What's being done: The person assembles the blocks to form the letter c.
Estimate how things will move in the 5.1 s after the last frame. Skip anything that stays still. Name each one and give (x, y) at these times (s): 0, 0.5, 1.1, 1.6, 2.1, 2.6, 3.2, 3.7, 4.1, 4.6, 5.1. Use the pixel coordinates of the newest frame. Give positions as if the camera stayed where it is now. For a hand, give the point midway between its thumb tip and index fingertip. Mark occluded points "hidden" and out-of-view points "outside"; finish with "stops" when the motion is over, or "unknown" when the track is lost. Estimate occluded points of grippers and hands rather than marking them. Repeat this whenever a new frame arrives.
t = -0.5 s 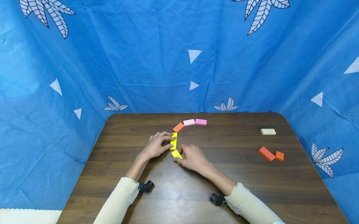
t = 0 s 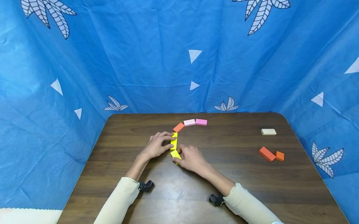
long red-orange block: (268, 154) (268, 154) (268, 154) (268, 154) (268, 154) (268, 154) (263, 154) (255, 154) (249, 154) (238, 154) (230, 155)
right hand: (175, 158) (175, 158) (189, 152) (227, 152) (265, 153) (272, 158) (266, 157) (258, 157) (252, 157) (241, 158) (233, 158)

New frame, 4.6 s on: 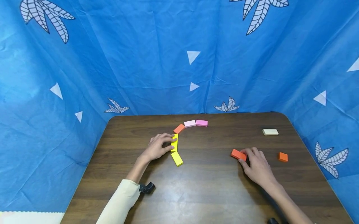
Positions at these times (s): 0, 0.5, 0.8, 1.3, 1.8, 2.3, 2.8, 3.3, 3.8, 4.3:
long red-orange block: (239, 155) (231, 156) (225, 156) (217, 158) (209, 159) (201, 162) (194, 166) (190, 168) (188, 168) (187, 168)
right hand: (242, 159) (233, 159) (227, 160) (218, 161) (210, 163) (203, 166) (196, 169) (191, 171) (188, 171) (187, 171)

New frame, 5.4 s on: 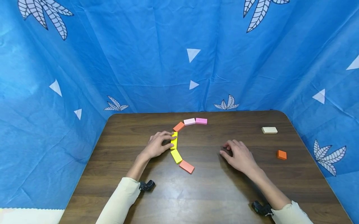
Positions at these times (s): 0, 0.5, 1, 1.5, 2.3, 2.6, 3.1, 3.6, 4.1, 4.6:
cream rectangular block: (269, 130) (269, 130) (269, 130) (269, 130) (262, 130) (256, 132) (246, 136) (240, 139) (235, 144) (229, 149)
right hand: (223, 151) (251, 140) (272, 131) (274, 131) (265, 131) (259, 133) (248, 136) (242, 141) (238, 145) (231, 150)

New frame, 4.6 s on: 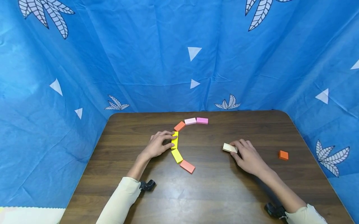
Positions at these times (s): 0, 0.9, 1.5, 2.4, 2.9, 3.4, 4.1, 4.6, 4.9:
cream rectangular block: (230, 149) (216, 158) (209, 165) (203, 170) stops
right hand: (232, 150) (217, 160) (209, 169) (204, 174) (204, 173) (214, 171) (257, 158) (283, 155) (285, 155)

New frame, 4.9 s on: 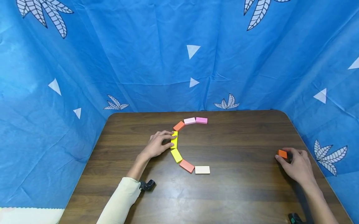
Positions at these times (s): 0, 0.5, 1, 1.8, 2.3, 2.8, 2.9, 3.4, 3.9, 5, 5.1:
small orange square block: (282, 154) (280, 153) (272, 152) (258, 153) (251, 155) (245, 156) (243, 156) (236, 158) (228, 161) (215, 165) (215, 165)
right hand: (284, 154) (282, 155) (273, 154) (257, 156) (251, 157) (243, 158) (242, 159) (234, 160) (226, 162) (214, 168) (213, 169)

